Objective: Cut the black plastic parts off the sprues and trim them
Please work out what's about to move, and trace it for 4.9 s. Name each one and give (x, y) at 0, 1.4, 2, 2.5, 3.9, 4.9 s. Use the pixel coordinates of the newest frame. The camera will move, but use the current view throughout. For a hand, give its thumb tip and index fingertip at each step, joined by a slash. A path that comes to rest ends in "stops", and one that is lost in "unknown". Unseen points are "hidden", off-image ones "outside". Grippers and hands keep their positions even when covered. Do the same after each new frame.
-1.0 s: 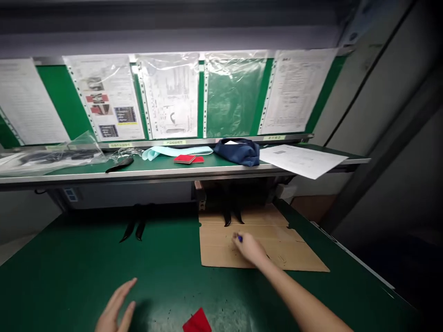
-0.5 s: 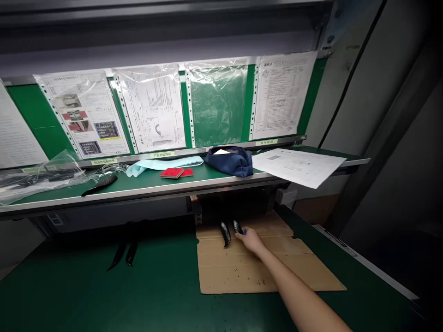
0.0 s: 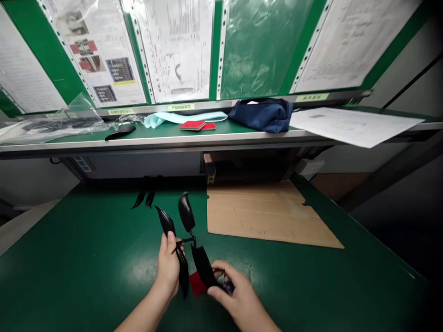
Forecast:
blue utility knife: (229, 287) (223, 276) stops
red square sanding pad: (197, 283) (179, 310) (180, 323) (203, 262) (196, 270) (196, 270)
black plastic sprue: (184, 242) (153, 286) (157, 292) (164, 299) (185, 297) (161, 255)
right hand: (211, 282)/(212, 263) (191, 306)/(171, 298) (197, 302)/(178, 294) (200, 268)/(195, 266) (191, 294)/(194, 291) (175, 271)/(175, 258)

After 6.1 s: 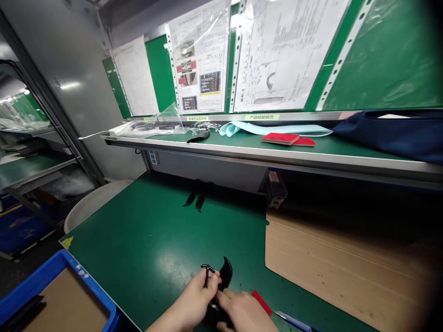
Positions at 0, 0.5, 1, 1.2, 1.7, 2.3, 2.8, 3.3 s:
blue utility knife: (296, 322) (296, 322) (296, 322) (296, 323) outside outside outside outside
black plastic sprue: (208, 273) (142, 217) hidden hidden hidden hidden hidden hidden
long curved black plastic part: hidden hidden (227, 315) outside outside outside outside outside
long curved black plastic part: hidden hidden hidden (223, 323) hidden hidden hidden outside
left hand: (217, 274)/(220, 277) (165, 228)/(163, 226) (225, 296)/(239, 315) (227, 309)/(239, 307) outside outside outside outside

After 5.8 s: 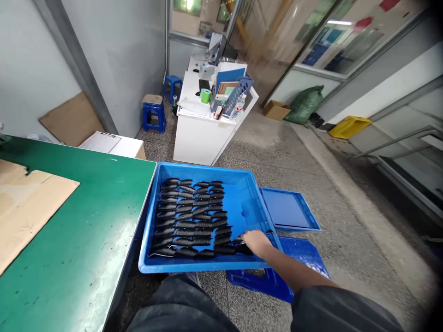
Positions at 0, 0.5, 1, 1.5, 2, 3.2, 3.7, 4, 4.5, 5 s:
blue utility knife: (265, 233) (262, 223) outside hidden hidden hidden hidden hidden hidden hidden
right hand: (246, 243)/(247, 239) (232, 226)/(235, 223) outside unknown

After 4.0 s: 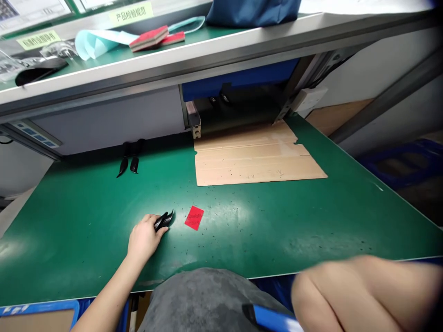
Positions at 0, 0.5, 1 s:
blue utility knife: (233, 237) (238, 234) (243, 228)
long curved black plastic part: (160, 220) (175, 243) (177, 254)
short ribbed black plastic part: (167, 219) (175, 264) (174, 274)
left hand: (166, 226)/(163, 218) (170, 252)/(167, 226) (172, 265)/(171, 239)

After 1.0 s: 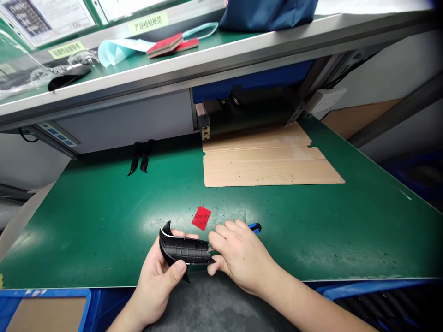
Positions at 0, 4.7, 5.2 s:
left hand: (181, 260)/(180, 235) outside outside

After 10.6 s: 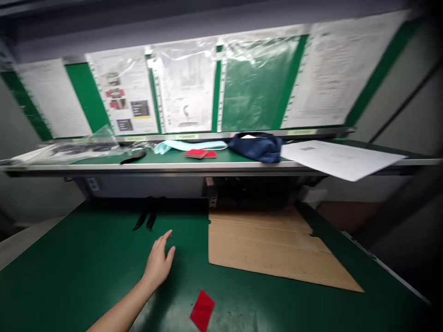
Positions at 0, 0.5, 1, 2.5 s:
red square sanding pad: (202, 311) hidden hidden (190, 304)
black plastic sprue with parts: hidden hidden (209, 266) (161, 325)
left hand: (175, 245)/(173, 230) (249, 194)/(248, 196) (201, 279)/(208, 265) (168, 320)/(181, 317)

